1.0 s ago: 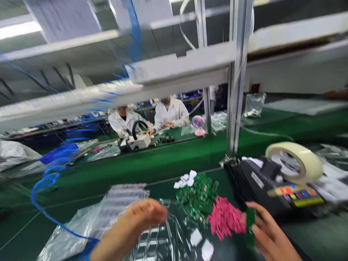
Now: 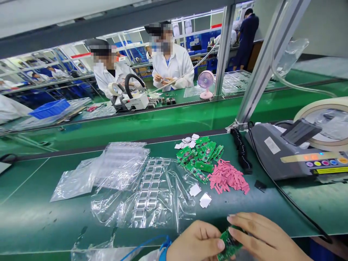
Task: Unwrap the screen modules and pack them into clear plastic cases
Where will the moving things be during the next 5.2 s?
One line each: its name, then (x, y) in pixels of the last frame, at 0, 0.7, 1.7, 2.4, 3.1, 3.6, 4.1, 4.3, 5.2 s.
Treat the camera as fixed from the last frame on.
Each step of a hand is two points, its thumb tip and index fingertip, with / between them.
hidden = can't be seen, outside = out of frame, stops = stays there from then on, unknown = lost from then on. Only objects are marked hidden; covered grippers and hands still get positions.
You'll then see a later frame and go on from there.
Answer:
green circuit board: (229, 244) (232, 193) (206, 240) (206, 234) (201, 210) (165, 116) (142, 125) (122, 133) (122, 133)
white square backlight piece: (205, 201) (205, 201) (205, 201) (205, 201) (205, 201) (205, 201) (205, 201) (205, 201) (214, 236)
left hand: (223, 242)/(226, 254) (195, 196)/(196, 187) outside/(214, 216) (221, 243)/(222, 213) (211, 208)/(210, 202) (168, 115)/(164, 115) (169, 131)/(173, 136) (193, 187)/(195, 180) (216, 245)/(213, 217)
right hand: (242, 248)/(227, 236) (239, 199)/(235, 192) unknown

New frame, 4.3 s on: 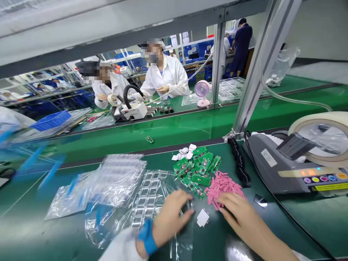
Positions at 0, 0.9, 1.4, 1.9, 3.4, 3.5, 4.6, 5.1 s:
green circuit board: hidden outside outside outside (204, 254) (203, 250) (204, 220) (168, 134)
white square backlight piece: (202, 217) outside hidden hidden hidden hidden hidden hidden
left hand: (190, 205)/(192, 197) outside/(208, 246) outside/(222, 259) outside/(217, 253) outside/(213, 236) outside/(212, 233) (213, 218)/(212, 202) (171, 129)/(168, 128)
right hand: (222, 206)/(214, 202) outside outside outside outside outside/(211, 251) (217, 215)/(207, 199) unknown

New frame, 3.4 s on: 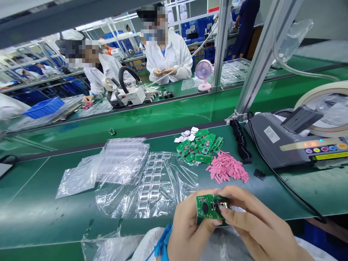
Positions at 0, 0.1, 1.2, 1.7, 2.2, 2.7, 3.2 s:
green circuit board: (212, 207) (211, 204) (209, 185) (169, 116) (149, 120) stops
left hand: (222, 218)/(220, 194) (218, 214)/(217, 192) (217, 183)/(215, 173) (172, 111)/(168, 111) (154, 112)/(155, 113) (167, 156)/(166, 154) (155, 146)/(156, 150)
right hand: (231, 218)/(218, 214) (233, 214)/(218, 204) (220, 182)/(211, 169) unknown

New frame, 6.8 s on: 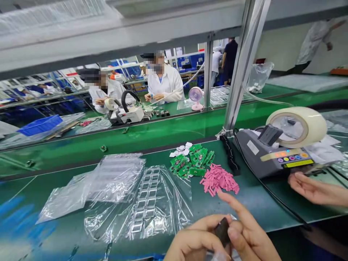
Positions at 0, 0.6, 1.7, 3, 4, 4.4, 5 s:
small clear plastic case: (217, 257) hidden (198, 212) (225, 235) (214, 241) (232, 251) (236, 248)
dark square screen module: (221, 232) (223, 238) (205, 197) (229, 220) (227, 224) (232, 224) (234, 221)
left hand: outside outside (192, 207)/(206, 208) (224, 237)/(232, 229) (210, 255)/(226, 244) outside/(239, 255) outside/(243, 244)
right hand: (226, 229)/(215, 197) (227, 226)/(232, 233) (245, 222)/(253, 238) (229, 236)/(223, 210) (240, 226)/(235, 212) (235, 215)/(240, 224) (238, 215)/(239, 223)

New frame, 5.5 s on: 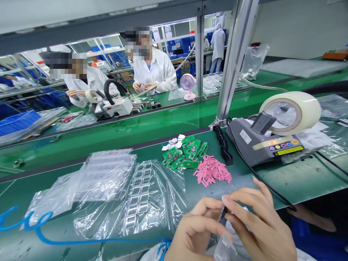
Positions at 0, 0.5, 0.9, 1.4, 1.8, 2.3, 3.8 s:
small clear plastic case: (225, 249) (222, 244) (197, 211) (215, 223) (217, 224) (205, 207) (209, 219)
dark square screen module: (223, 215) (223, 213) (214, 204) (228, 212) (227, 214) hidden (208, 219)
tinted square film: hidden hidden (236, 206) (233, 217) (238, 214) (244, 210) hidden
left hand: outside/(232, 242) (218, 258)/(227, 231) (187, 204)/(207, 205) (204, 216)/(224, 214) (209, 223)/(225, 216) (209, 218)/(212, 200) (200, 212)/(219, 206)
right hand: (233, 211)/(223, 206) (236, 216)/(231, 222) (232, 210)/(229, 207) (232, 234)/(223, 199) (227, 220)/(220, 209) (246, 217)/(247, 199) (229, 177)/(227, 181)

